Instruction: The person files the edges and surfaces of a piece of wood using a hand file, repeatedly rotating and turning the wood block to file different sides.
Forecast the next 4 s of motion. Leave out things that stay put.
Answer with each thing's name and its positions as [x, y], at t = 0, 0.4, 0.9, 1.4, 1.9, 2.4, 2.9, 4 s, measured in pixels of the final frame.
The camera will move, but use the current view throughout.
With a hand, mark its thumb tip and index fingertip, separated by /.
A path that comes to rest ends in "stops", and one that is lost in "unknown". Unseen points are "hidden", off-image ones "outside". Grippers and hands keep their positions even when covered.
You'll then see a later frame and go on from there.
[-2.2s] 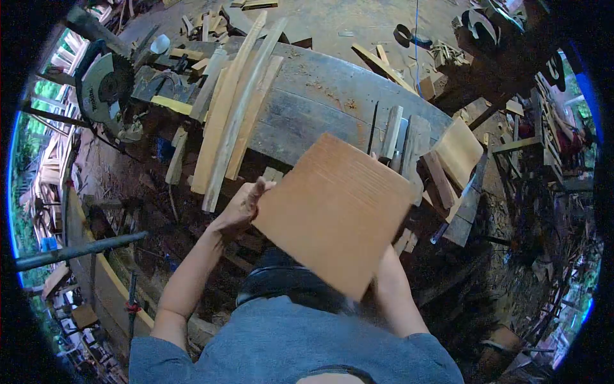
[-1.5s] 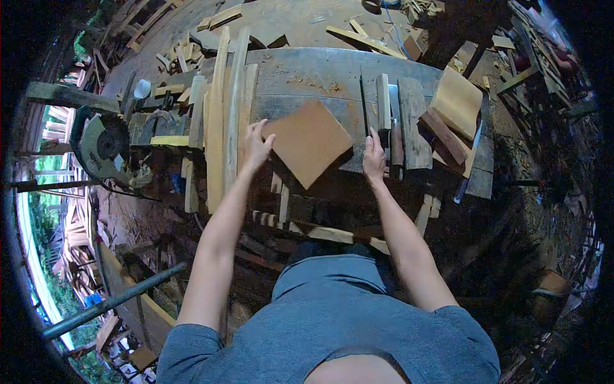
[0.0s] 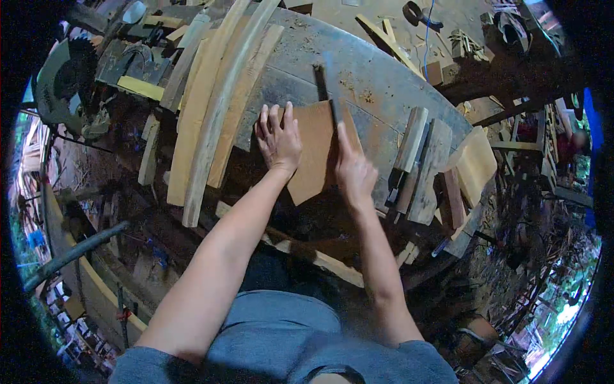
long flat metal hand file: [334, 94] [333, 91] [353, 104] [442, 170] [359, 152] [332, 131] [324, 106] [323, 114]
right hand: [348, 155]/[344, 123] [345, 145]/[342, 117] [357, 153]/[361, 128] [404, 223]/[412, 208] [356, 210]/[364, 185] [347, 190]/[345, 161] [345, 160]/[339, 135] [342, 165]/[339, 141]

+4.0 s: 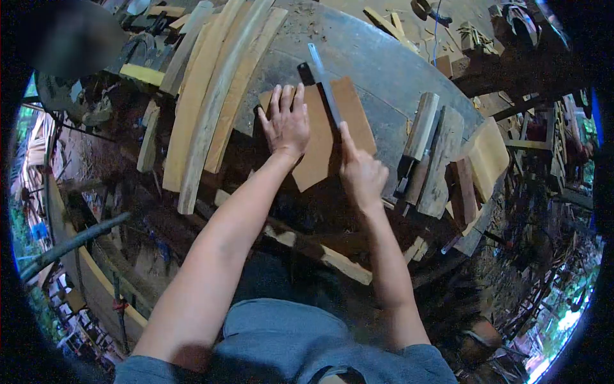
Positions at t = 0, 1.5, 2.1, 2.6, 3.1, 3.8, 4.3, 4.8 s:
square wooden board: [319, 132] [322, 127] [322, 125] [325, 121] [326, 121] [362, 148] [327, 134] [325, 132]
long flat metal hand file: [326, 88] [348, 88] [349, 115] [371, 91] [402, 97] [424, 103] [419, 102] [413, 99]
left hand: [302, 107]/[298, 85] [303, 102]/[298, 81] [302, 103]/[297, 83] [303, 98]/[296, 80] [321, 103]/[294, 75] [324, 144]/[326, 140] [292, 146]/[321, 137] [304, 115]/[304, 89]
right hand: [348, 150]/[344, 124] [370, 160]/[368, 128] [360, 183]/[364, 154] [378, 151]/[383, 123] [390, 160]/[403, 144] [400, 161]/[414, 147] [398, 161]/[411, 146] [395, 158]/[407, 144]

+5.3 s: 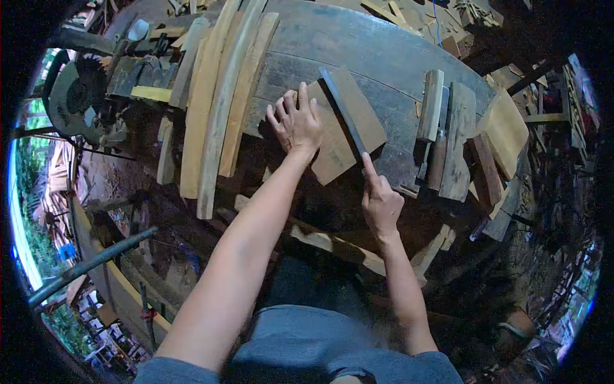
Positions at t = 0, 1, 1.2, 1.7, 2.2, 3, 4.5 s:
square wooden board: [332, 125] [331, 123] [332, 123] [333, 123] [332, 123] [334, 121] [322, 111]
long flat metal hand file: [344, 113] [337, 95] [341, 99] [348, 115] [354, 99] [337, 122] [305, 79]
left hand: [313, 101]/[301, 83] [307, 103]/[297, 87] [305, 101]/[295, 86] [303, 104]/[294, 88] [304, 102]/[296, 86] [302, 102]/[294, 87] [274, 114]/[275, 104]
right hand: [371, 183]/[366, 153] [368, 161]/[359, 130] [366, 164]/[361, 134] [373, 180]/[367, 149] [375, 165]/[374, 135] [366, 190]/[362, 159] [338, 133]/[328, 107]

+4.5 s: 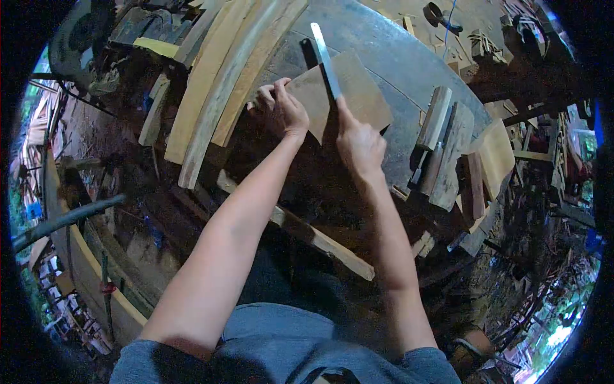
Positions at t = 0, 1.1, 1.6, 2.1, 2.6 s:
square wooden board: [334, 99] [337, 106] [340, 104] [346, 103] [349, 98]
long flat metal hand file: [327, 63] [351, 85] [373, 91] [388, 79] [382, 79]
left hand: [284, 90]/[288, 81] [290, 90]/[294, 77] [289, 90]/[294, 77] [325, 90]/[321, 70] [324, 88]/[321, 67]
right hand: [347, 123]/[342, 96] [363, 152]/[365, 122] [376, 150]/[379, 119] [386, 137]/[394, 108] [379, 144]/[387, 116]

